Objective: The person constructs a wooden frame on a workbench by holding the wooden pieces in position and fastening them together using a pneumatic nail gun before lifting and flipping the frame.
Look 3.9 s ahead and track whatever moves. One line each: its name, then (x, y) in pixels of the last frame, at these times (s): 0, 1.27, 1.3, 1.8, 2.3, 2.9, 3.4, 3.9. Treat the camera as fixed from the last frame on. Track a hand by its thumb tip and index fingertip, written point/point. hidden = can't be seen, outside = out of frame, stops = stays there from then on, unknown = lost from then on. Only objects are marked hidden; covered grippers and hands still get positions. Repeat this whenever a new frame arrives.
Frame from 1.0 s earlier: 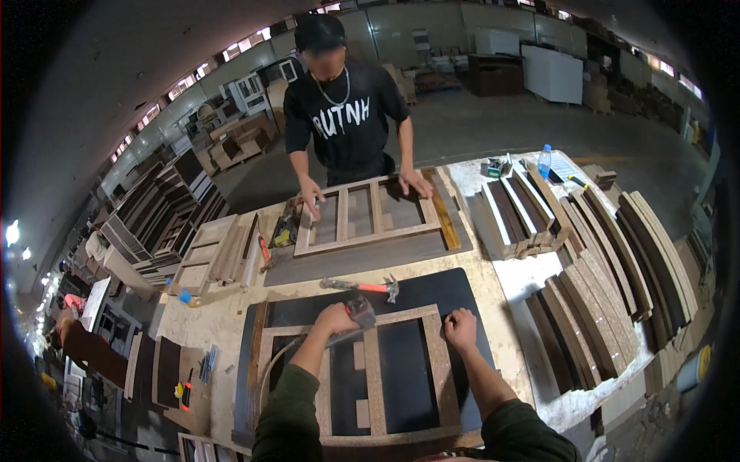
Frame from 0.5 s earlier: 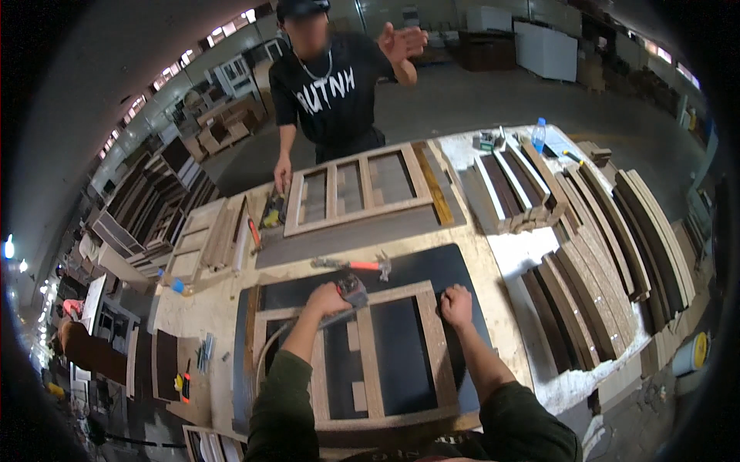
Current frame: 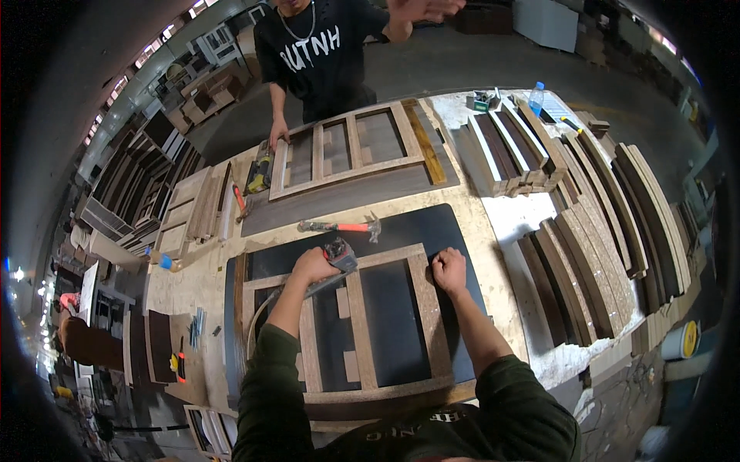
gray and red pneumatic nail gun: (339, 258) (336, 255) (336, 257) (335, 261) (334, 263) (379, 243) (380, 247) (388, 243)
left hand: (338, 271)/(326, 270) (336, 269)/(325, 266) (336, 270)/(325, 266) (338, 273)/(325, 271) (334, 276)/(326, 274) (383, 258)/(375, 248) (379, 262)/(373, 254) (389, 256)/(387, 246)
right hand: (438, 260)/(438, 262) (438, 260)/(436, 261) (438, 260)/(436, 260) (437, 262)/(437, 263) (420, 266)/(427, 237) (417, 274)/(417, 247) stops

